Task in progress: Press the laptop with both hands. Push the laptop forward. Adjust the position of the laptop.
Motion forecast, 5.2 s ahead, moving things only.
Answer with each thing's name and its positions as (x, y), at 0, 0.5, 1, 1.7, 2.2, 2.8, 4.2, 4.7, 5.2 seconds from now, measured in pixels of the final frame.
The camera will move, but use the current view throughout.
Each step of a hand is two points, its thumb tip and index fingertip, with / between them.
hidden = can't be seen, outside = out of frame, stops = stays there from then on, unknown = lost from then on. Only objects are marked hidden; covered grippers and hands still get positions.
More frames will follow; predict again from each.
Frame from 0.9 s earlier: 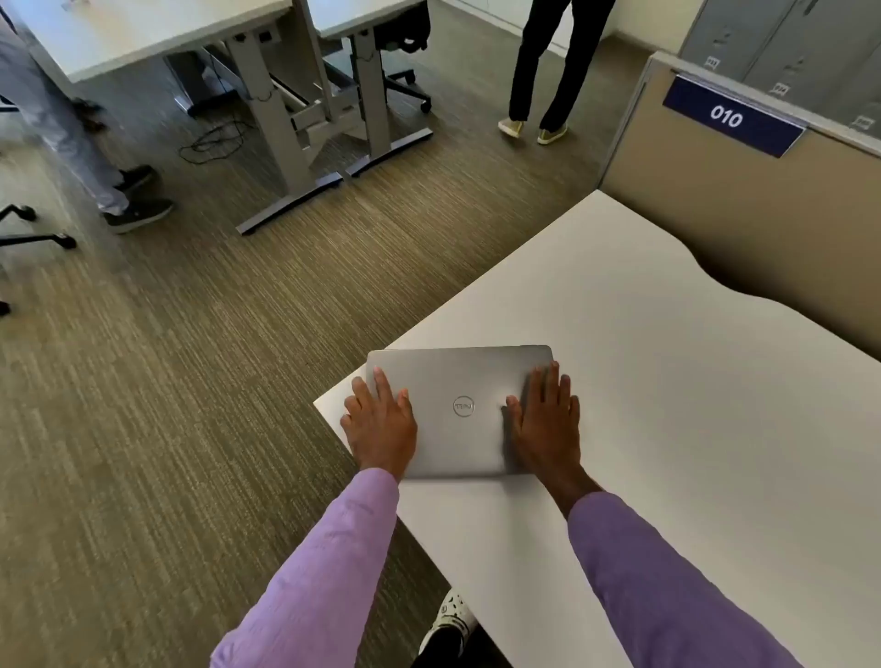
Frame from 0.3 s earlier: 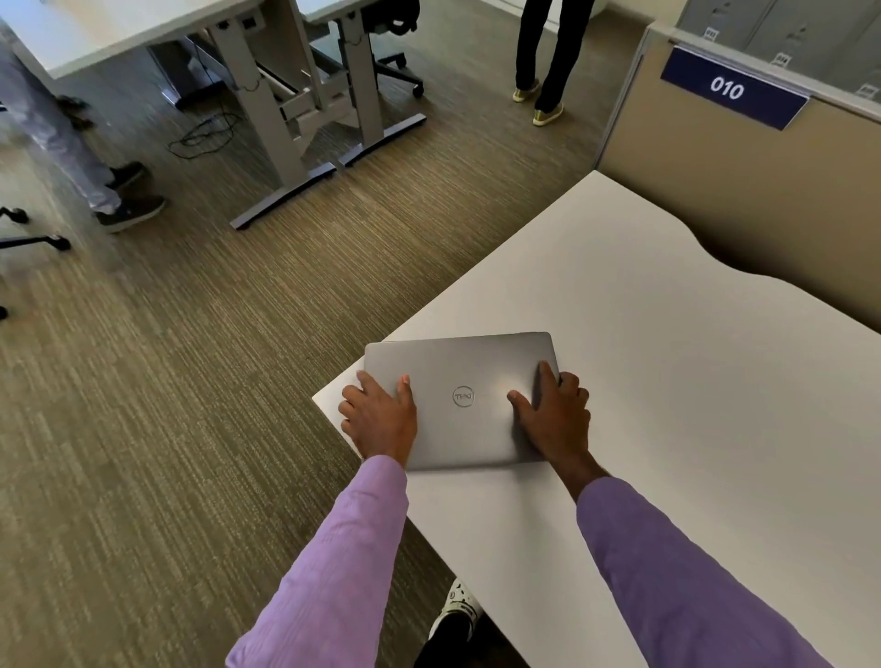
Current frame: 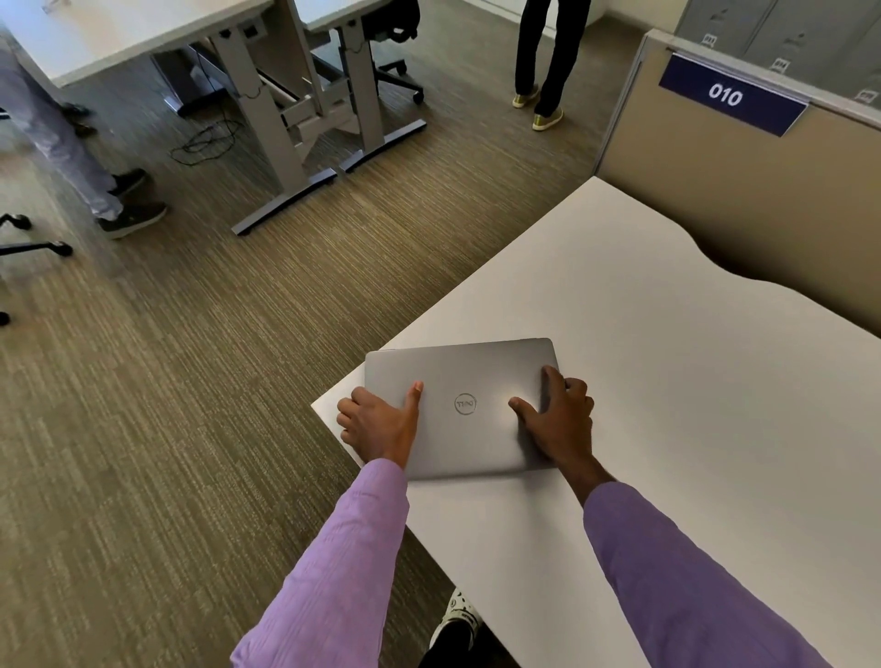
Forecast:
silver Dell laptop: (465, 406) (466, 409) (498, 418) (638, 458) (755, 518) (762, 515) (772, 523) (763, 519) (763, 517)
left hand: (420, 383)/(370, 402) (421, 385)/(369, 399) (452, 394)/(401, 404) (599, 418)/(535, 410) (722, 467)/(647, 444) (727, 470)/(649, 445) (733, 488)/(656, 427) (717, 460)/(634, 444) (726, 468)/(636, 441)
right hand: (511, 402)/(544, 375) (514, 404)/(547, 374) (548, 415)/(583, 387) (698, 475)/(745, 457) (824, 555)/outside (829, 544)/(880, 537) (842, 546)/outside (824, 535)/outside (826, 539)/outside

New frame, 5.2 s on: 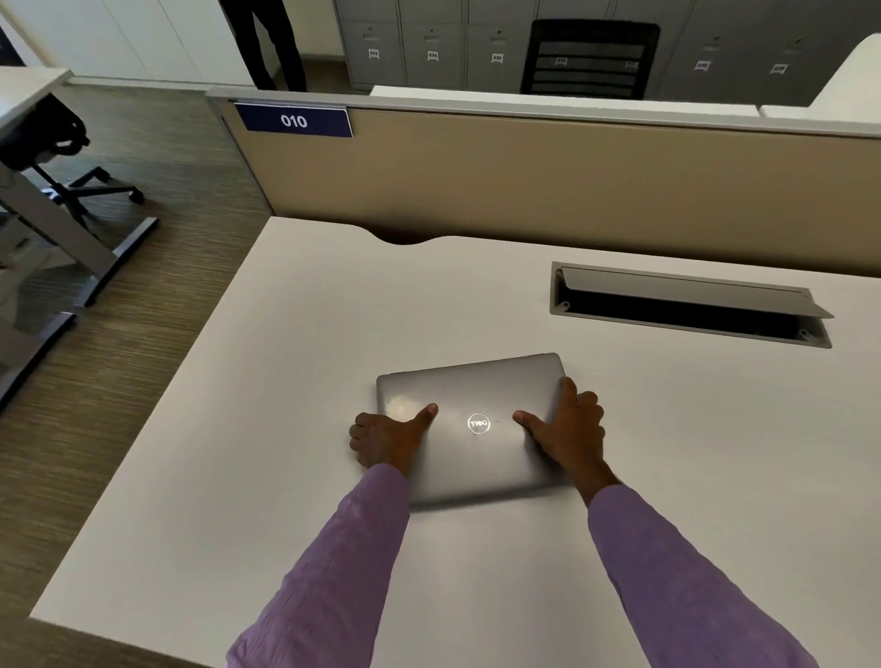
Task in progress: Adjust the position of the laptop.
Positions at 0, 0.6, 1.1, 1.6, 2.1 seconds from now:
silver Dell laptop: (478, 427) (500, 424) stops
left hand: (435, 408)/(374, 428) (462, 392)/(404, 396) (464, 394)/(411, 400) (462, 395)/(412, 401) (479, 395)/(435, 372)
right hand: (515, 416)/(564, 387) (541, 424)/(596, 412) (545, 423)/(600, 413) (546, 425)/(600, 414) (541, 417)/(588, 400)

